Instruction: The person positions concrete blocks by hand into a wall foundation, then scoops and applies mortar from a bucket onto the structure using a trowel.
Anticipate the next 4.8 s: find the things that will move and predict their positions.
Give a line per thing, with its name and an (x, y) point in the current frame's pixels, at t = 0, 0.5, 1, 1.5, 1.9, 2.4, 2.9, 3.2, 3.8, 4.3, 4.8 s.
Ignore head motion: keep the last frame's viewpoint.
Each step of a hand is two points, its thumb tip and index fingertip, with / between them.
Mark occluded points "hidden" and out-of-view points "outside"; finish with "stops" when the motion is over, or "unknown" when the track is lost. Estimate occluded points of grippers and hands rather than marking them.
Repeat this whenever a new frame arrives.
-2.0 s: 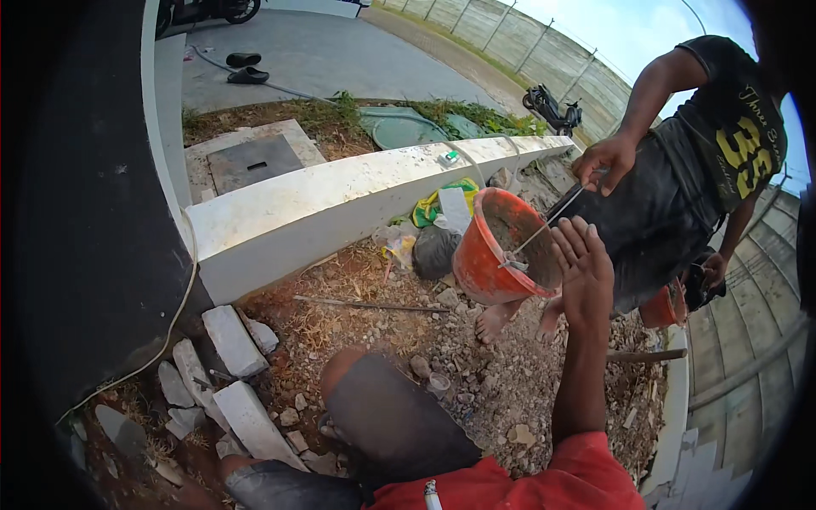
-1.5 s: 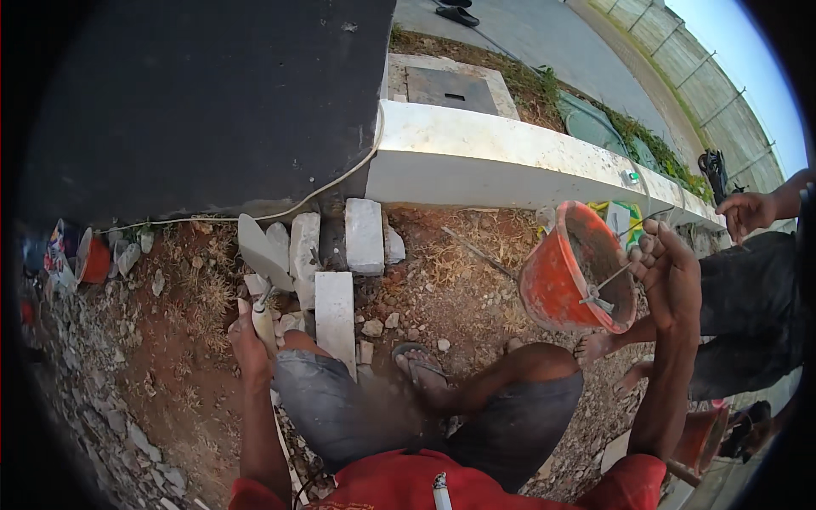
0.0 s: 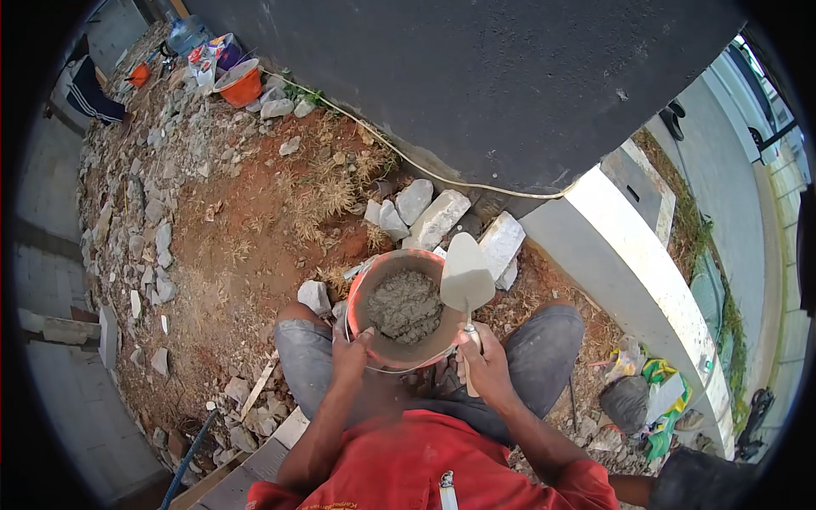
orange mortar bucket with wire handle: (405, 310) (389, 307) (397, 306) (410, 317) (397, 303) (391, 302) (418, 305) (420, 312) (408, 316) (383, 306) (385, 302)
wooden-handled trowel: (468, 293) (440, 282) (450, 300) (422, 344) (415, 350) (485, 239) (440, 276) (462, 274) (416, 347) (435, 315) (496, 216)
left hand: (368, 327)/(346, 309) (367, 282)/(366, 266) (365, 285)/(365, 269) (382, 294)/(382, 283) (342, 278)/(348, 274) (333, 275)/(340, 274) (389, 284)/(385, 273) (404, 297)/(401, 281) (374, 297)/(374, 288) (328, 275)/(335, 275) (330, 274)/(334, 275)
right hand: (464, 334)/(462, 328) (460, 318)/(462, 297) (475, 337)/(481, 313) (420, 358)/(424, 345) (428, 366)/(423, 355) (513, 252)/(481, 249) (468, 310)/(458, 283) (481, 311)/(472, 289) (425, 366)/(424, 347) (454, 342)/(445, 320) (534, 242)/(499, 241)

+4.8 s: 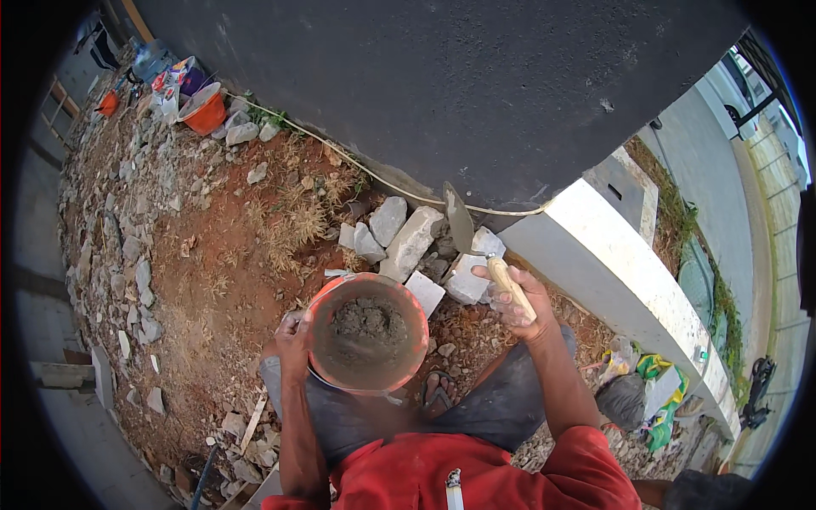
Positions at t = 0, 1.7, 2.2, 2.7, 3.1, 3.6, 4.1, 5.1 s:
orange mortar bucket with wire handle: (366, 334) (386, 344) (377, 333) (388, 338) (394, 340) (390, 343) (401, 340) (393, 348)
wooden-handled trowel: (472, 242) (396, 376) (465, 260) (431, 316) (380, 340) (421, 325) (423, 346) (383, 370)
left hand: (307, 312)/(312, 312) (327, 331)/(333, 326) (314, 315)/(323, 319) (339, 326)/(338, 317) (339, 331)/(339, 320) (340, 328)/(340, 319) (361, 318)/(359, 308) (339, 344)/(342, 337)
right hand: (515, 266)/(477, 268) (412, 400)/(405, 373) (491, 259)/(463, 263) (439, 358)/(433, 329) (416, 370)/(407, 340) (440, 377)/(427, 348) (447, 380)/(437, 355) (399, 399)/(393, 373)

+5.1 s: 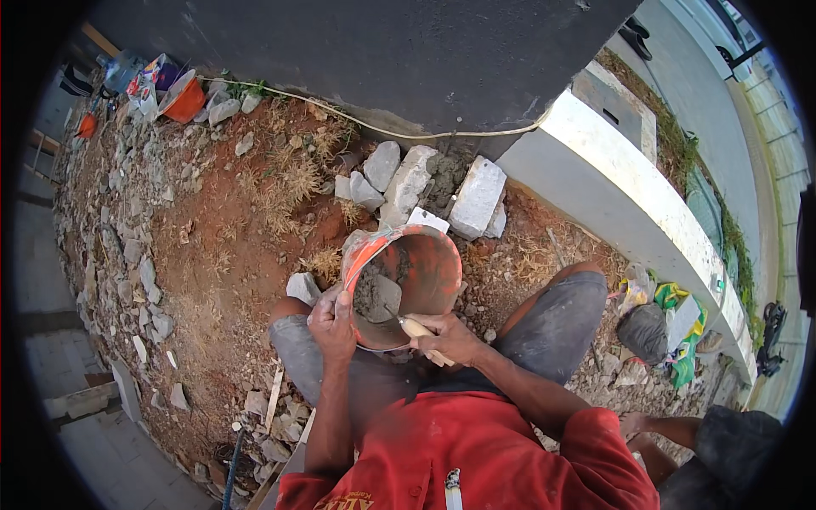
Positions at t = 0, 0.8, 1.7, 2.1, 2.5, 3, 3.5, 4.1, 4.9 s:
orange mortar bucket with wire handle: (400, 286) (366, 271) (393, 286) (395, 284) (397, 284) (391, 285) (396, 286) (398, 271) (386, 265)
wooden-handled trowel: (394, 314) (472, 200) (467, 127) (456, 80) (469, 88) (603, 99) (596, 134) (384, 257) (404, 263)
cream-colored cable: (391, 134) (391, 134) (395, 131) (378, 126) (384, 119) (404, 70) (380, 138) stops
left hand: (344, 289)/(346, 282) (294, 275)/(306, 279) (327, 275)/(339, 281) (331, 276)/(341, 283) (332, 274)/(341, 283) (326, 273)/(338, 277) (329, 277)/(337, 275) (348, 265)/(347, 251) (325, 250)/(331, 238)
right hand: (414, 342)/(405, 316) (520, 229)/(489, 222) (490, 149)/(491, 137) (492, 107)/(492, 100) (498, 117)/(503, 109) (576, 104)/(580, 96) (565, 172)/(567, 165) (411, 294)/(403, 266) (423, 306)/(419, 283)

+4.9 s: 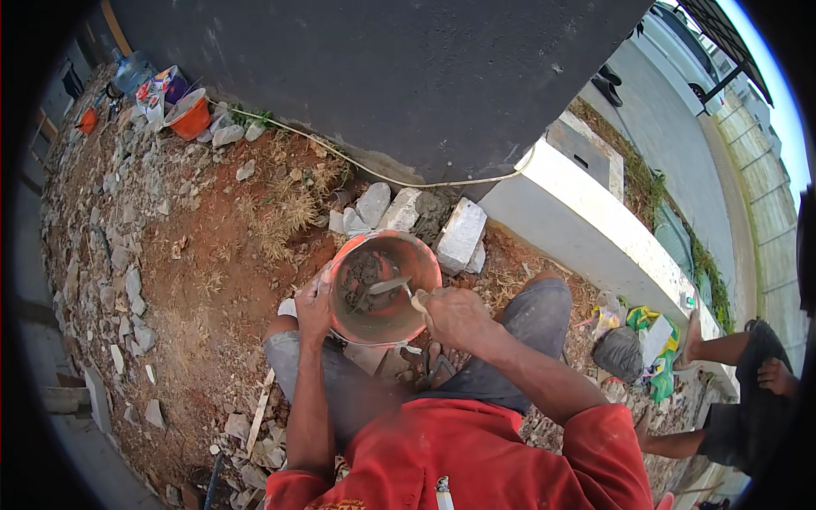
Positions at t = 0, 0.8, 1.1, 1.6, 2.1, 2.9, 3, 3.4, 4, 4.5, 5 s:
orange mortar bucket with wire handle: (384, 287) (401, 283) (396, 292) (389, 295) (392, 294) (394, 294) (394, 294) (397, 294) (351, 276) (339, 267) (296, 266)
wooden-handled trowel: (400, 284) (409, 269) (407, 315) (407, 271) (390, 318) (406, 305) (413, 281) (410, 307) (384, 302) (334, 297) (476, 218)
left hand: (331, 269)/(334, 260) (368, 261)/(366, 249) (355, 279)/(355, 269) (341, 272)/(344, 265) (347, 265)/(351, 260) (364, 263)/(361, 256) (364, 264)/(362, 255) (372, 275)/(368, 263) (324, 300)/(319, 277) (279, 288)/(268, 276) (252, 290)/(246, 282)
right hand: (417, 322)/(413, 302) (432, 311)/(417, 281) (430, 341)/(426, 324) (424, 315)/(419, 294) (425, 344)/(416, 315) (431, 330)/(422, 307) (437, 324)/(433, 300) (439, 333)/(432, 310) (396, 306)/(385, 301) (377, 311)/(353, 305) (483, 266)/(485, 241)

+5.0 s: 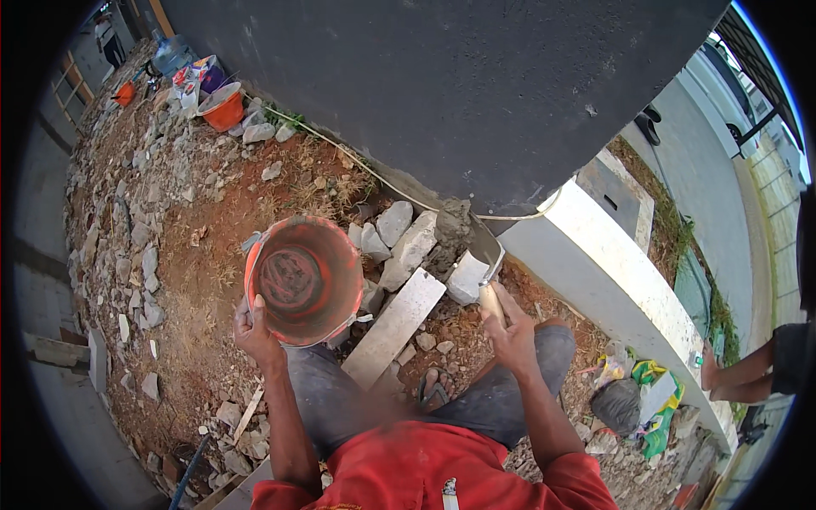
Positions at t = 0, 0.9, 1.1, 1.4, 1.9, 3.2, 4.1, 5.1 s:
orange mortar bucket with wire handle: (303, 280) (282, 285) (275, 283) (248, 302) (257, 328) (261, 333) stops
wooden-handled trowel: (488, 259) (452, 240) (452, 251) (444, 230) (420, 218) (394, 261) (370, 240) (354, 280)
left hand: (257, 297)/(253, 288) (245, 307)/(242, 302) (238, 307)/(236, 302) (218, 321)/(218, 319) (236, 338)/(231, 336) (236, 345)/(236, 343) (233, 346)/(235, 343) (246, 349)/(242, 347)
right hand: (488, 309)/(495, 283) (472, 250)/(468, 243) (475, 255)/(470, 245) (466, 233)/(459, 227) (441, 216)/(444, 216) (399, 297)/(409, 292) (407, 231)/(394, 232) (381, 250)/(374, 259)

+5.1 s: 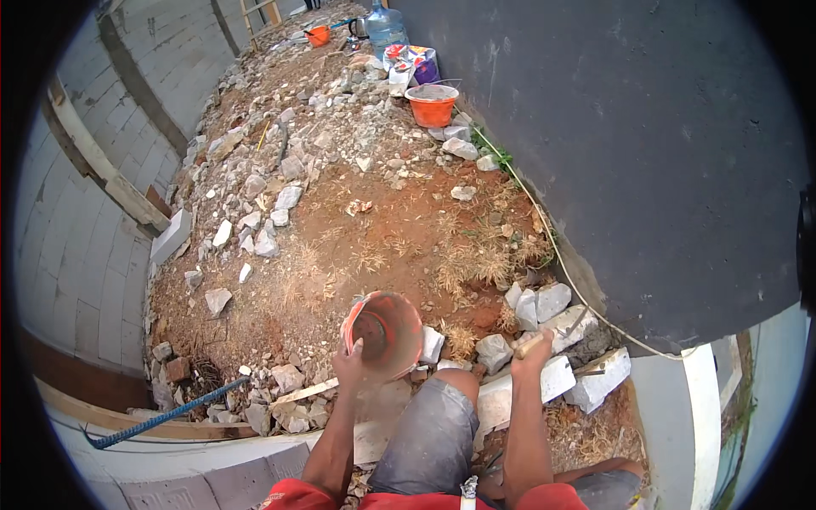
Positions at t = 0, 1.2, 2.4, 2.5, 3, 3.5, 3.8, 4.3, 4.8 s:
orange mortar bucket with wire handle: (384, 335) (406, 256) (439, 281) stops
wooden-handled trowel: (525, 344) outside hidden hidden hidden hidden outside stops
small pale angular stone: hidden hidden (598, 422) (559, 470) (549, 472) stops
left hand: (359, 339)/(353, 335) (399, 282)/(407, 293) (454, 360)/(450, 346) (474, 355)/(466, 338) (471, 372)/(468, 354) (411, 367)/(405, 374) (468, 307)/(466, 294) (571, 380)/(573, 372) (560, 449)/(561, 439)
right hand: (548, 326)/(537, 330) outside (598, 429)/(606, 417) (563, 473)/(574, 459) (560, 492)/(569, 489) outside outside unknown

